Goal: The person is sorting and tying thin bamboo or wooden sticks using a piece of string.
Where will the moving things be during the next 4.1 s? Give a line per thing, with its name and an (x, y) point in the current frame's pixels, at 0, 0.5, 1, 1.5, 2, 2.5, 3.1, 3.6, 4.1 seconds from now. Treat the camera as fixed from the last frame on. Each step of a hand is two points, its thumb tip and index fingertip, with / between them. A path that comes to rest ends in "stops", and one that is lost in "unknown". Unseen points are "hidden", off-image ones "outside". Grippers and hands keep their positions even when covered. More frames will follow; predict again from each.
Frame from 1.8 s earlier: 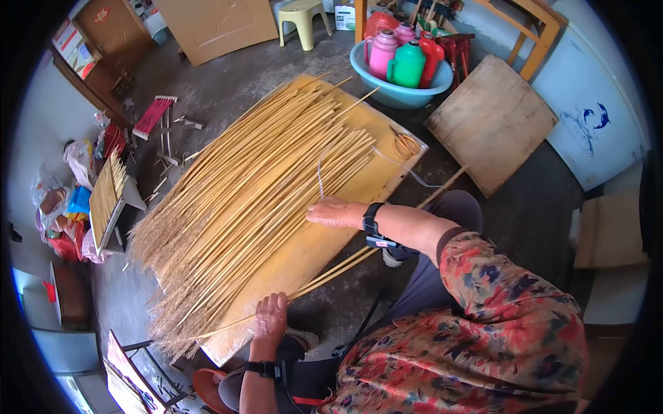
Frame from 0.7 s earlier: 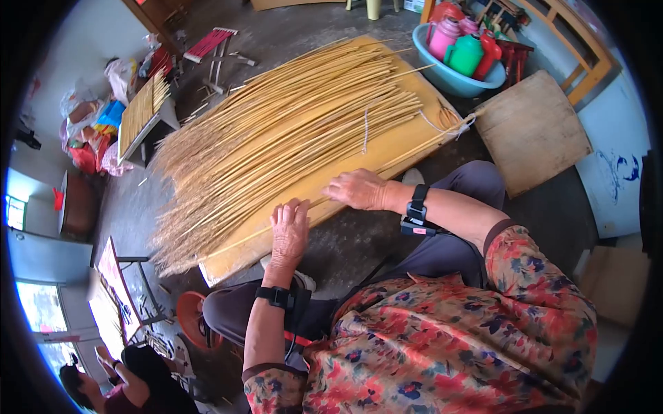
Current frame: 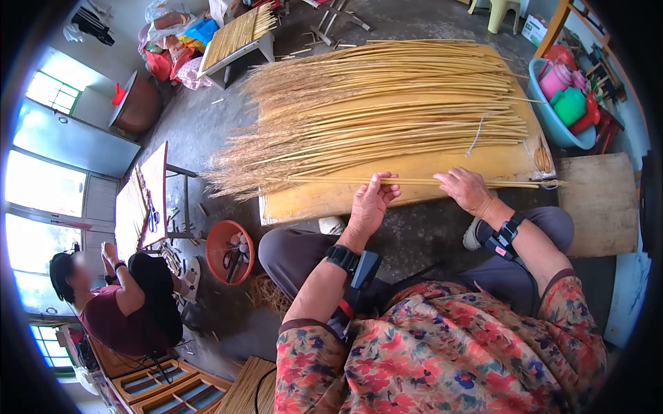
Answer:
small bunch of long thin stalks: (406, 181) (411, 186) (436, 190) (433, 191) (431, 193) (425, 193) (403, 194) (404, 194) (422, 186)
left hand: (374, 173)/(387, 172) (377, 180)/(386, 179) (372, 185)/(382, 184) (370, 187)/(378, 188) (364, 190)/(371, 190) (369, 194)/(375, 194) (367, 190)/(376, 189) (365, 192)/(376, 193) (409, 187)/(408, 182)
right hand: (443, 187)/(438, 174) (441, 188)/(438, 178) (437, 192)/(438, 184) (434, 195)/(435, 187) (434, 197)/(430, 187) (435, 195)/(428, 187) (435, 193)/(431, 185) (434, 193)/(430, 187) (434, 187)/(431, 181)

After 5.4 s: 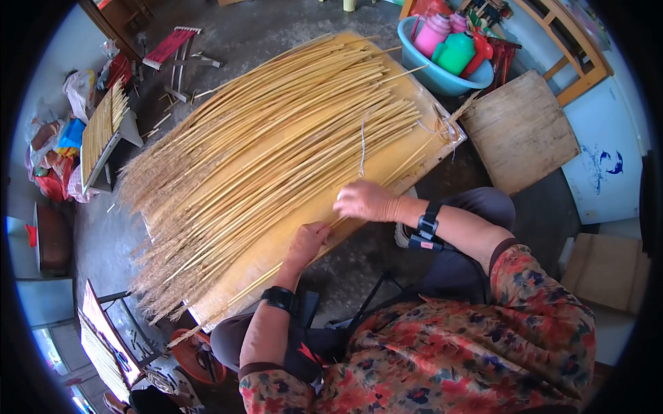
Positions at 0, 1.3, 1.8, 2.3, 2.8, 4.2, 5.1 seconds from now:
small bunch of long thin stalks: (331, 225) (317, 217) (307, 216) (318, 206) (317, 222) (317, 220) (325, 226)
white string on a needle: (366, 119) (371, 133) (519, 61) (559, 176) (504, 216) stops
left hand: (330, 226)/(329, 235) (313, 212)/(318, 222) (308, 217)/(308, 222) (309, 213)/(312, 220) (313, 221)/(319, 228) (313, 216)/(319, 225) (324, 225)/(329, 232)
right hand: (344, 219)/(340, 214) (363, 229)/(364, 230) unknown

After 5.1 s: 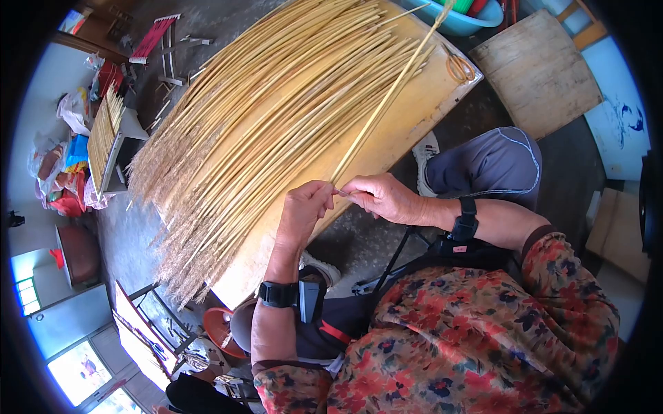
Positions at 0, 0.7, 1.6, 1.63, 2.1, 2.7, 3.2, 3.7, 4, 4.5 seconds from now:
small bunch of long thin stalks: (333, 183) (333, 186) (336, 187) (336, 187) (335, 188) (334, 188) (331, 188) (334, 187) (343, 190) (351, 179)
left hand: (331, 183)/(338, 190) (327, 186)/(336, 193) (331, 189)/(341, 196) (331, 189)/(341, 196) (332, 190)/(342, 197) (329, 190)/(340, 198) (327, 193)/(335, 204) (331, 193)/(335, 205) (343, 193)/(350, 204) (343, 188)/(345, 192)
right hand: (352, 197)/(349, 194) (354, 195)/(351, 194) (362, 198)/(358, 202) (361, 198)/(357, 201) (359, 201)/(361, 203) (356, 200)/(356, 202) (357, 196)/(356, 197) (357, 195)/(356, 200) (349, 190)/(349, 201) (344, 171)/(352, 195)

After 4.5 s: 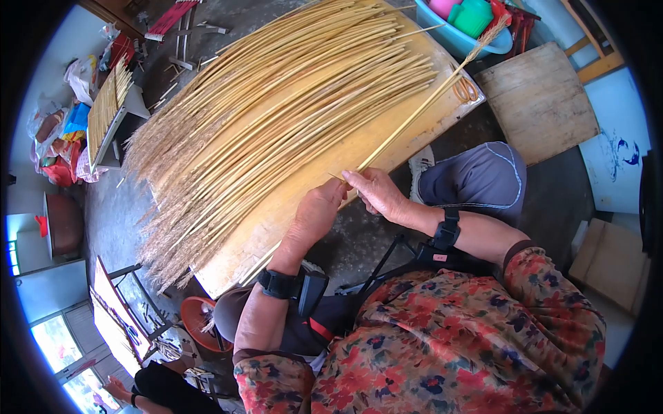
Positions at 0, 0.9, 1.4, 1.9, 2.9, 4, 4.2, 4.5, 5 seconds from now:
small bunch of long thin stalks: (352, 177) (343, 181) (351, 201) (336, 188) (341, 195) (353, 197) (343, 189) (337, 179) (325, 167)
white string on a needle: (518, 181) (527, 176) (318, 164) (398, 69) (331, 147) (326, 136) (329, 130) (331, 159) (325, 155)
left hand: (344, 184)/(344, 189) (338, 185)/(333, 185) (344, 202)/(341, 201) (330, 191)/(323, 194) (336, 198)/(328, 200) (348, 202)/(340, 205) (342, 193)/(344, 202) (333, 183)/(339, 197) (323, 170)/(329, 184)
right hand: (347, 169)/(351, 193) (342, 176)/(350, 170) (299, 117)/(309, 128) unknown

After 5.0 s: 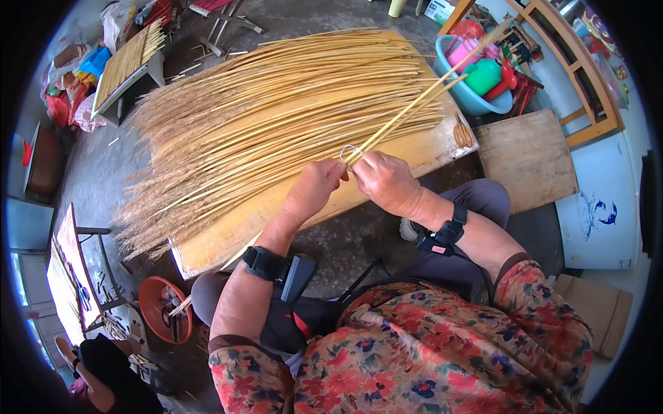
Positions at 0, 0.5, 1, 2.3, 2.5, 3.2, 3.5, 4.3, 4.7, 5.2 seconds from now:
small bunch of long thin stalks: (346, 165) (344, 156) (345, 158) (357, 172) (357, 178) (361, 187) (364, 193) (351, 181) (346, 178) (337, 195)
white string on a needle: (350, 153) (364, 159) (363, 142) (352, 167) (351, 175) (361, 164) (361, 165) (358, 171) (354, 169) (429, 150)
left hand: (344, 167)/(344, 181) (339, 162)/(337, 170) (339, 156)/(344, 172) (349, 168)/(354, 184) (351, 178)/(354, 194) (356, 186)/(362, 199) (360, 190)/(365, 204) (338, 186)/(338, 200) (334, 184)/(335, 192) (323, 200)/(325, 202)
right hand: (359, 171)/(364, 170) (385, 144)/(382, 141) (396, 155)/(393, 150) (363, 152)/(351, 135) (357, 177)/(346, 172) (366, 148)/(366, 146) (363, 147)/(364, 144) (391, 185)/(394, 185) (374, 175)/(378, 173) (520, 139)/(514, 128)

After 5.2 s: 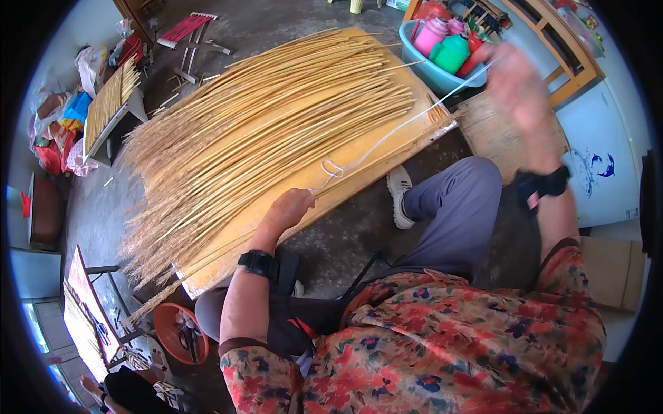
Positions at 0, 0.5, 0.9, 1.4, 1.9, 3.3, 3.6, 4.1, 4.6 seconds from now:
small bunch of long thin stalks: (316, 195) (320, 201) (318, 202) (321, 198) (319, 198) (332, 194) stops
white string on a needle: (392, 134) (412, 103) (405, 105) (401, 92) (387, 101) (400, 126) (415, 127) (369, 155) (362, 150)
left hand: (307, 202)/(310, 204) (313, 202)/(312, 205) (320, 194)/(316, 199) (319, 197)/(318, 194) (313, 199)/(317, 184) (284, 171)/(286, 169) (279, 165)/(281, 161) (275, 167)/(277, 162) (269, 160)/(270, 158)

